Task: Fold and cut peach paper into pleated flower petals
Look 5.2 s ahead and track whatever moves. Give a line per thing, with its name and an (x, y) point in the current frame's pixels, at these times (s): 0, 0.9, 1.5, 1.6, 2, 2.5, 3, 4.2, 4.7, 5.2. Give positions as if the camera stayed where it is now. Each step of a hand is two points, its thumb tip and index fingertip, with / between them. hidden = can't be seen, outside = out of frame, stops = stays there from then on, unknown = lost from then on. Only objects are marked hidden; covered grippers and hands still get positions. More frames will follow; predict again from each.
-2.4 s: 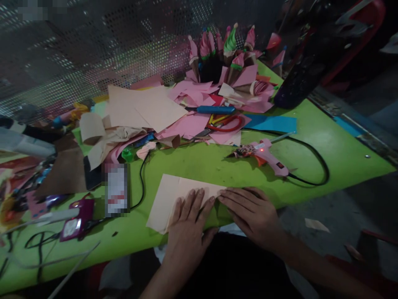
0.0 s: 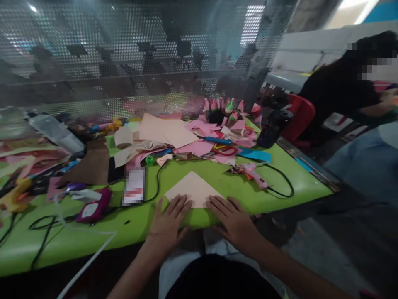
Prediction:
peach paper sheet: (193, 189) (208, 205) (209, 207) (205, 205) (198, 175) (204, 187) (206, 209) (199, 200) stops
left hand: (185, 223)/(192, 203) (188, 201)/(187, 184) (189, 199)/(187, 191) (186, 194)/(185, 194) (193, 190)/(183, 168) (189, 199)/(198, 193) (178, 207)/(192, 202) (192, 228)/(192, 216) (186, 208)/(188, 212) (186, 206)/(185, 215)
right hand: (213, 225)/(206, 205) (208, 198)/(196, 177) (207, 193)/(194, 180) (205, 189)/(203, 187) (208, 177)/(207, 169) (221, 219)/(218, 188) (229, 201)/(218, 188) (227, 202)/(225, 204) (222, 198)/(229, 203) (220, 197)/(229, 202)

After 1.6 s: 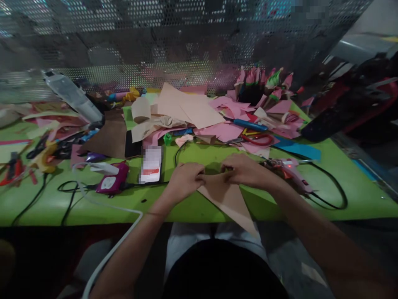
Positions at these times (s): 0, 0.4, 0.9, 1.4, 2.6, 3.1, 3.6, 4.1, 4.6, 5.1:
peach paper sheet: (225, 196) (224, 163) (226, 176) (226, 200) (219, 189) (219, 187) (218, 186) stops
left hand: (204, 180)/(203, 180) (218, 179)/(209, 152) (208, 186)/(218, 181) (195, 192)/(210, 189) (210, 217)/(210, 205) (204, 196)/(206, 201) (204, 193)/(202, 202) (231, 216)/(240, 198) (239, 228)/(237, 199) (230, 226)/(233, 202)
right hand: (228, 178)/(224, 176) (235, 166)/(234, 156) (245, 216)/(245, 181) (255, 196)/(244, 180) (253, 198)/(249, 199) (248, 192)/(255, 199) (245, 190)/(254, 198) (245, 189)/(252, 197) (257, 189)/(256, 180) (249, 215)/(237, 199)

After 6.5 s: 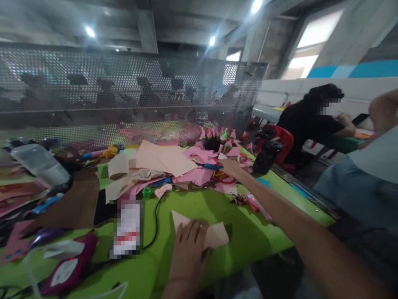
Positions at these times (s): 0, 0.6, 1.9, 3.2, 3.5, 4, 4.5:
peach paper sheet: (202, 231) (191, 233) (202, 232) (194, 233) (198, 232) (205, 235) (201, 233)
blue utility knife: (212, 167) (233, 165) (258, 239) (259, 254) (263, 257) (261, 264) (259, 264)
left hand: (206, 242)/(207, 223) (203, 249)/(213, 242) (203, 236)/(202, 223) (223, 275)/(220, 239) (232, 276)/(225, 239) (152, 240)/(146, 207) (206, 278)/(207, 242)
right hand: (219, 167)/(217, 163) (240, 171)/(236, 163) (271, 245)/(254, 234) (270, 267)/(250, 248) (272, 272)/(254, 250) (273, 275)/(254, 252) (269, 278)/(251, 254)

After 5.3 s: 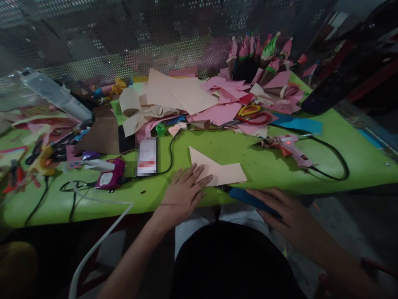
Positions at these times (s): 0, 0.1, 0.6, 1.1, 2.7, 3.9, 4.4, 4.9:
peach paper sheet: (213, 170) (213, 171) (213, 172) (213, 173) (207, 173) (213, 160) (208, 157) (207, 154)
blue utility knife: (250, 199) (251, 199) (241, 202) (231, 203) (221, 107) stops
red-handled scissors: (256, 120) (256, 120) (256, 120) (256, 120) (256, 120) (256, 120) (244, 117) hidden
left hand: (204, 192)/(212, 177) (197, 190)/(207, 176) (196, 190)/(206, 175) (199, 192)/(206, 175) (199, 165)/(197, 164) (212, 127)/(209, 134) (200, 129)/(197, 133) (195, 128)/(194, 132)
right hand: (259, 210)/(246, 191) (259, 210)/(247, 191) (246, 211)/(234, 193) (237, 211)/(224, 194) (187, 161)/(178, 154) (215, 137)/(219, 139) (248, 119)/(241, 114) unknown

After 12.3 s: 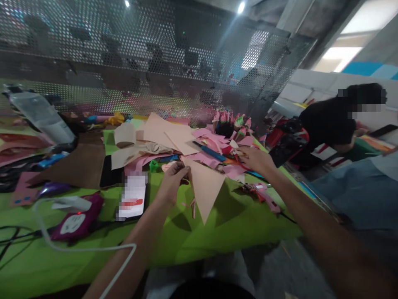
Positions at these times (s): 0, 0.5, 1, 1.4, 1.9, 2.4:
peach paper sheet: (205, 187) (187, 164) (184, 164) (183, 166) (208, 179) (219, 194)
red-handled scissors: (236, 157) (243, 162) stops
left hand: (192, 167)/(186, 168) (169, 155)/(161, 157) (163, 152)/(156, 155) (164, 154)/(158, 156) (189, 167)/(181, 156) (202, 198)/(211, 189)
right hand: (241, 155)/(235, 150) (199, 222)/(185, 208) (248, 239)/(235, 227) (212, 185)/(207, 178) (213, 176)/(215, 180) (224, 189)/(230, 198)

